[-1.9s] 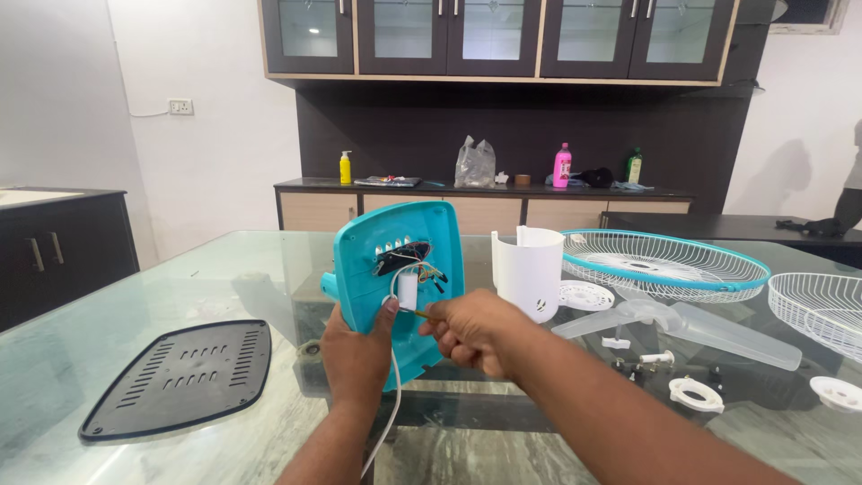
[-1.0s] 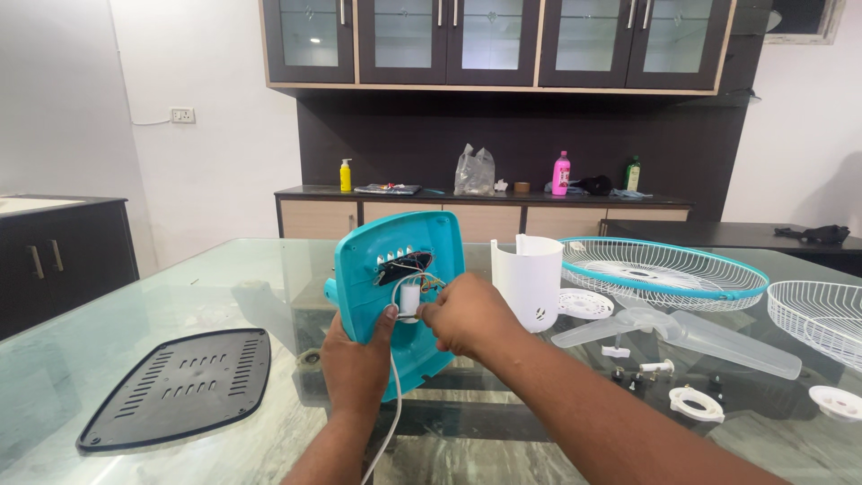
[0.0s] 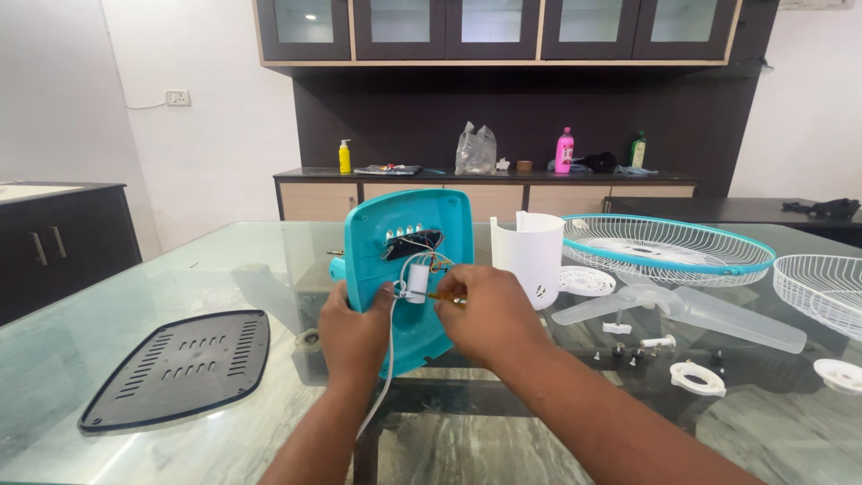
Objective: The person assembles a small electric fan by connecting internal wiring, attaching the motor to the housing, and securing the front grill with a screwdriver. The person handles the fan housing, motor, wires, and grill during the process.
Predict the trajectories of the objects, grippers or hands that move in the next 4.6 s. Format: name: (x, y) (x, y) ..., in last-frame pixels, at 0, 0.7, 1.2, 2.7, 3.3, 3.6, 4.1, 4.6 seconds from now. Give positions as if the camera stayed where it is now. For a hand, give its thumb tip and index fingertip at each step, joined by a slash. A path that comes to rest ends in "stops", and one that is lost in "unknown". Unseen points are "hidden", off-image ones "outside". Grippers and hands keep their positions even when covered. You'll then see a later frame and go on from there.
left hand: (386, 287)/(374, 291) (409, 288)/(393, 272) stops
right hand: (438, 306)/(443, 292) (440, 306)/(440, 313) (438, 301)/(444, 312) (435, 303)/(446, 318) (440, 297)/(444, 305) (443, 302)/(429, 283) (443, 305)/(439, 293) (443, 297)/(447, 300)

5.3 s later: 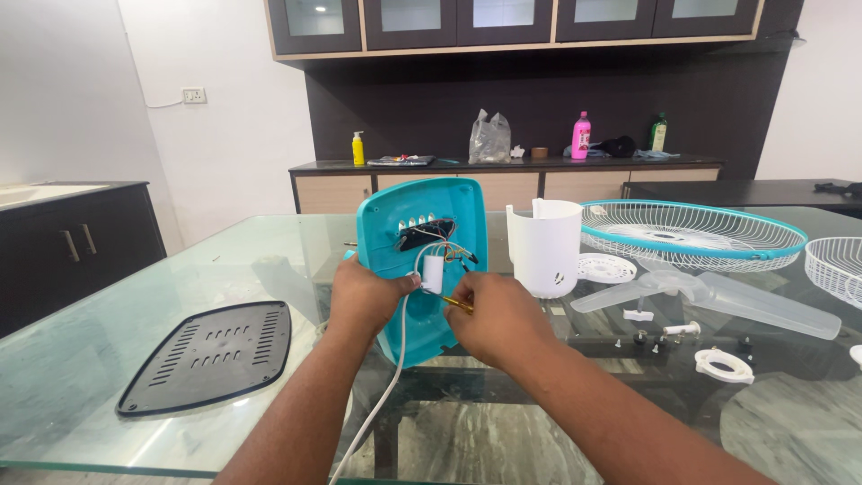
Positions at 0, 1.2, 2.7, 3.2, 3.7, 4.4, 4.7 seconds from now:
yellow-handled screwdriver: (455, 303) (417, 284) (676, 296) (649, 318) (646, 321) (634, 325) (629, 327)
white cylindrical capacitor: (432, 272) (429, 265) (439, 306) stops
left hand: (419, 282)/(399, 263) (412, 284)/(393, 264) (590, 333)/(584, 286) (567, 323)/(548, 302) (558, 315)/(541, 301) stops
right hand: (449, 314)/(462, 310) (413, 296)/(424, 282) (671, 312)/(665, 307) (647, 329)/(656, 330) (647, 339)/(648, 335) (636, 341)/(637, 336) (632, 342)/(633, 339)

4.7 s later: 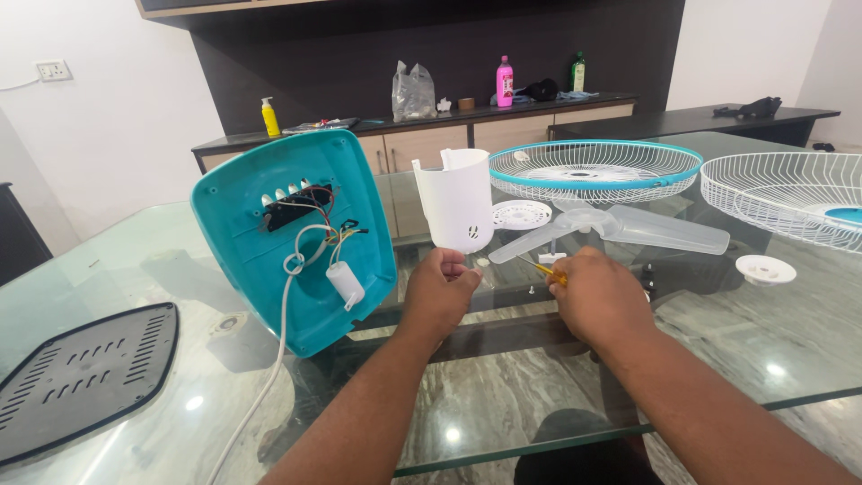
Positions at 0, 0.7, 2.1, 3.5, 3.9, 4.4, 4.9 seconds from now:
yellow-handled screwdriver: (548, 272) (565, 263) (563, 271) (569, 267) (565, 275) (572, 257) (569, 266)
right hand: (552, 287)/(554, 283) (574, 275)/(559, 267) (563, 288)/(567, 283) (573, 286)/(567, 278) (567, 289)/(571, 283) (573, 275)/(572, 268) (566, 285)/(568, 275)

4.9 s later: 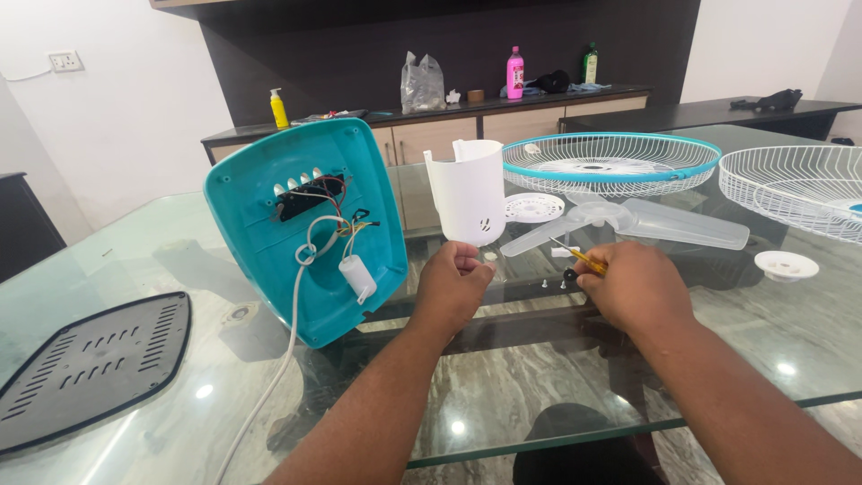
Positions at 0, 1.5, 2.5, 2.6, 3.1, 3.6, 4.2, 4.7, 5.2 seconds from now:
teal fan base with stand and motor: (307, 229) (307, 229) (310, 226) (307, 226) (307, 233) (300, 236) (300, 234) (273, 246) (290, 249)
yellow-handled screwdriver: (585, 260) (487, 218) (385, 189) (387, 185) (390, 188) (389, 190) (380, 192) (313, 207) (294, 201)
black switch block with white buttons: (310, 194) (310, 194) (306, 196) (305, 195) (309, 199) (299, 197) (304, 193) (271, 214) (285, 212)
white cylindrical capacitor: (357, 275) (357, 275) (358, 282) (356, 281) (349, 297) (350, 294) (352, 296) (324, 314) (336, 301)
left hand: (492, 266)/(477, 255) (422, 257)/(418, 241) (303, 242)/(260, 194) (289, 235)/(257, 192) (259, 216)/(229, 184) (252, 211)/(234, 194) (253, 199)/(225, 186) (301, 108)/(266, 147) (333, 114)/(303, 147)
right hand: (581, 280)/(583, 269) (479, 228)/(488, 221) (361, 195)/(351, 173) (359, 191)/(348, 175) (355, 192)/(353, 188) (354, 194)/(345, 185) (348, 212)/(352, 176) (299, 231)/(291, 191) (307, 213)/(284, 192)

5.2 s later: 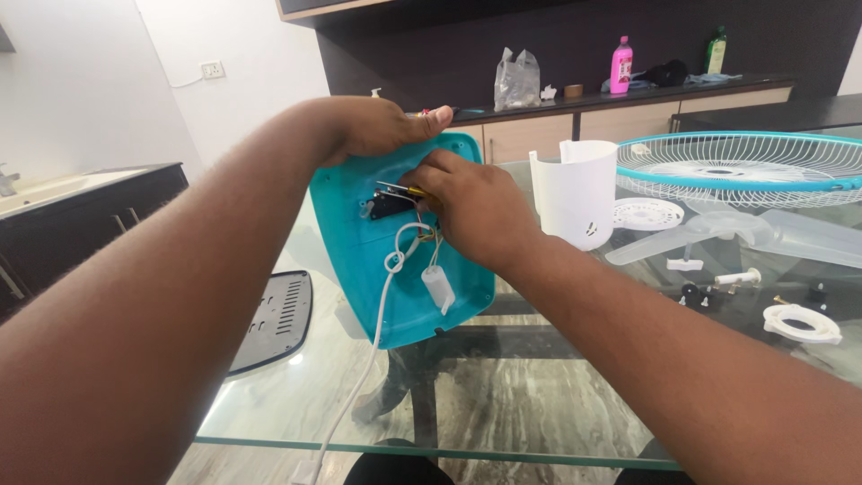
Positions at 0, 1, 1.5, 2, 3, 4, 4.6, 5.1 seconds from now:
teal fan base with stand and motor: (401, 236) (410, 223) (424, 223) (424, 223) (424, 223) (424, 223) (439, 220) (461, 220)
yellow-handled screwdriver: (412, 191) (495, 247) (482, 271) (483, 280) (556, 226) (519, 251) (525, 251) hidden
black switch block with white buttons: (395, 202) (455, 250) (450, 284) (451, 293) (514, 243) (527, 321) (523, 311) (520, 304)
white cylindrical capacitor: (438, 287) (445, 307) (435, 317) (435, 324) (471, 308) (479, 319) (534, 315) (488, 323)
left hand: (454, 112)/(417, 143) (423, 155)/(399, 133) (459, 47)/(442, 54) unknown
right hand: (422, 203)/(404, 183) (483, 263)/(480, 252) (477, 298)/(476, 288) (477, 308)/(477, 298) (533, 262)/(539, 255) (485, 270)/(498, 271) (512, 278)/(507, 278) (574, 179)/(542, 221)

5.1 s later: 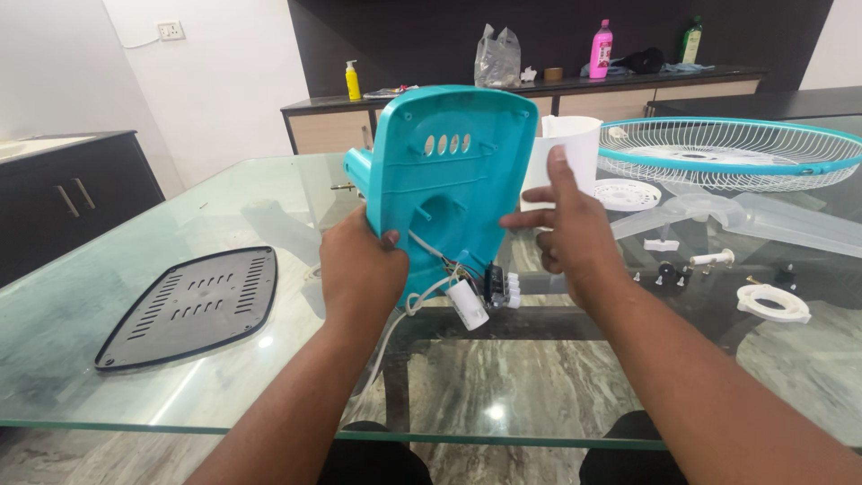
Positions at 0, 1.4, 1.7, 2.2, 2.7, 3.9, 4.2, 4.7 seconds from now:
teal fan base with stand and motor: (444, 193) (446, 189) (457, 186) (459, 192) (459, 190) (421, 154) (417, 156) (440, 152)
yellow-handled screwdriver: hidden (462, 239) (476, 242) (506, 214) (525, 209) (486, 171) (466, 181) (488, 172)
black switch block with white buttons: (500, 286) (579, 299) (585, 304) (576, 307) (567, 311) (538, 237) (530, 219) hidden
white cylindrical capacitor: (467, 304) hidden (485, 348) (518, 326) (528, 319) (491, 247) hidden hidden
left hand: (390, 236)/(388, 229) (403, 194)/(394, 188) (361, 200)/(334, 213) (310, 183)/(296, 219) (300, 184)/(292, 203) (254, 222)/(250, 242) (309, 231)/(295, 239) (384, 235)/(327, 288)
right hand: (560, 157)/(526, 201) (417, 275)/(453, 218) (433, 269)/(461, 230) (466, 250)/(472, 213) (473, 245)/(482, 208) (456, 185)/(505, 176) (434, 202)/(492, 158) (460, 201)/(504, 154)

